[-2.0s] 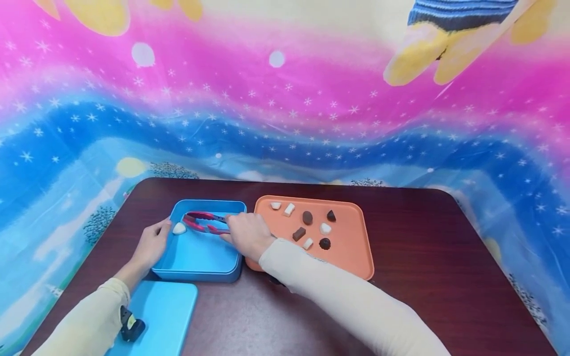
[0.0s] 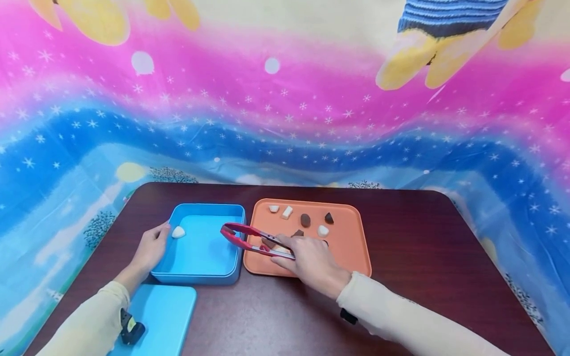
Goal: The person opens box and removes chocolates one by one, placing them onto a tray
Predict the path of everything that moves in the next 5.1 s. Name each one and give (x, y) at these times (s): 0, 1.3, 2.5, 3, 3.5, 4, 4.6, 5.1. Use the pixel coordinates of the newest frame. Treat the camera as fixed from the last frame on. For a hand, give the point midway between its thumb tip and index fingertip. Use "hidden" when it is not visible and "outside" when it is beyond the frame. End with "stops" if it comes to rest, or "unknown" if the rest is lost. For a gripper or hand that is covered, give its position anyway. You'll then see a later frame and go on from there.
red-tipped metal tongs: (266, 244) (311, 244) (340, 274) (343, 274) (342, 266) (330, 255) (314, 248) (295, 242)
brown oval chocolate: (228, 230) (272, 228) (298, 258) (295, 263) stops
right hand: (274, 251) (319, 249) (349, 281) (352, 281) (348, 271) (334, 258) (316, 250) (300, 252)

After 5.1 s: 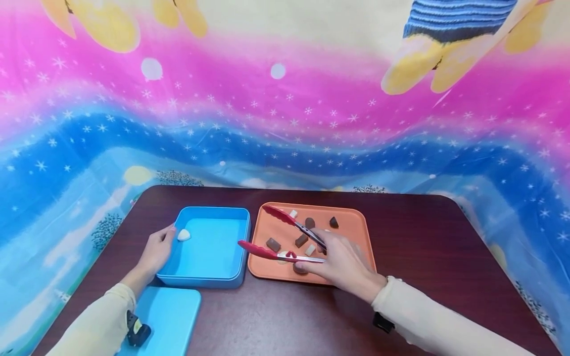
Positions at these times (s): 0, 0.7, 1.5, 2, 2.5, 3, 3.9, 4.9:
red-tipped metal tongs: (300, 245) (275, 246) (248, 246) (233, 243) (227, 243) (220, 244) (220, 243) (250, 240)
white heart-shaped chocolate: (183, 235) (183, 235) (183, 235) (183, 235) (183, 235) (183, 235) (178, 233) (207, 222)
right hand: (304, 256) (277, 249) (251, 252) (236, 245) (230, 249) (224, 250) (224, 249) (259, 248)

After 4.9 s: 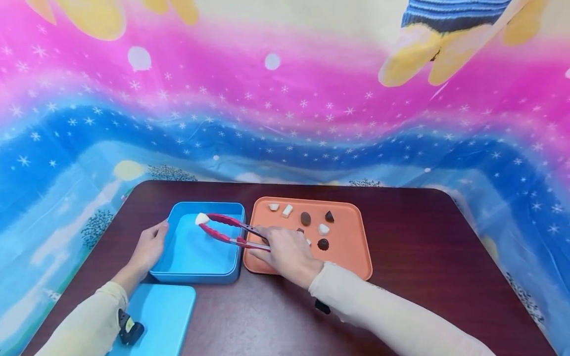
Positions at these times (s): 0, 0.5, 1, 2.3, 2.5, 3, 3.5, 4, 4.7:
red-tipped metal tongs: (245, 236) (261, 239) (282, 242) (319, 248) (328, 249) (347, 254) (365, 260) (374, 274) (384, 266)
white heart-shaped chocolate: (201, 219) (214, 220) (235, 221) (272, 224) (281, 224) (299, 225) (316, 229) (324, 243) (338, 236)
right hand: (254, 244) (266, 248) (288, 249) (328, 255) (337, 256) (357, 262) (376, 268) (385, 284) (395, 277)

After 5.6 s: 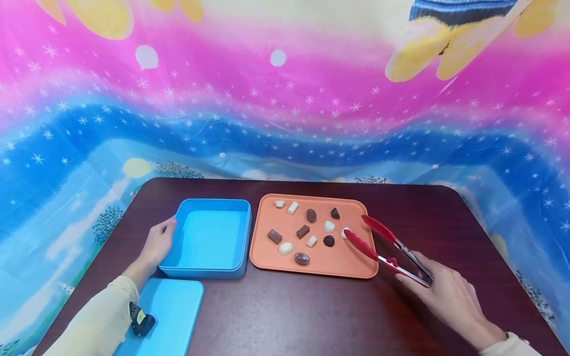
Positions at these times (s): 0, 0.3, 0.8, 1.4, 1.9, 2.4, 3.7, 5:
red-tipped metal tongs: (398, 255) (400, 255) (403, 253) (412, 251) (421, 249) (427, 248) (426, 248) (422, 251)
right hand: (405, 266) (405, 262) (408, 259) (416, 257) (423, 255) (429, 255) (427, 265) (427, 272)

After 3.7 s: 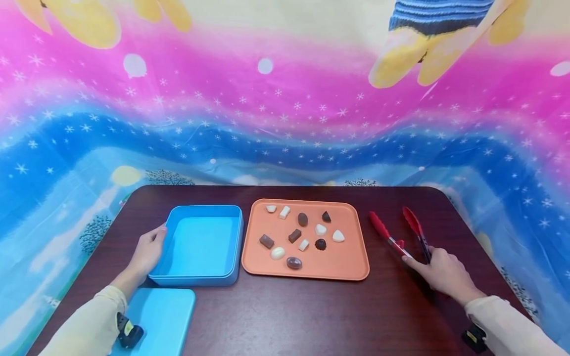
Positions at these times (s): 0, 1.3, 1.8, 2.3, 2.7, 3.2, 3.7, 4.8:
right hand: (416, 264) (415, 272) (417, 272) (418, 271) (418, 251) (396, 242) (359, 256) (275, 310)

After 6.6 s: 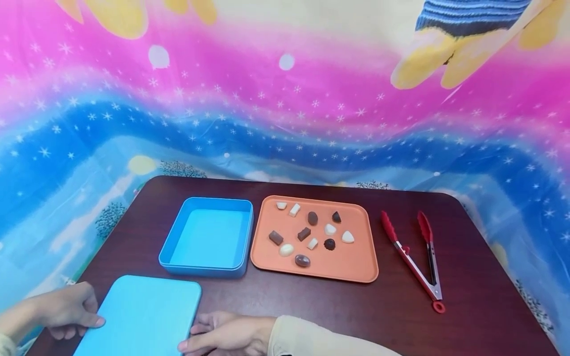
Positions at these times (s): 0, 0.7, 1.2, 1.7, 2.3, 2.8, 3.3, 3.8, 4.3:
light blue box lid: (141, 322) (136, 325) (133, 323) (146, 312) (171, 275) (197, 246) (211, 231) stops
right hand: (186, 342) (179, 343) (189, 330) (205, 309) (225, 267) (245, 238) (252, 227) stops

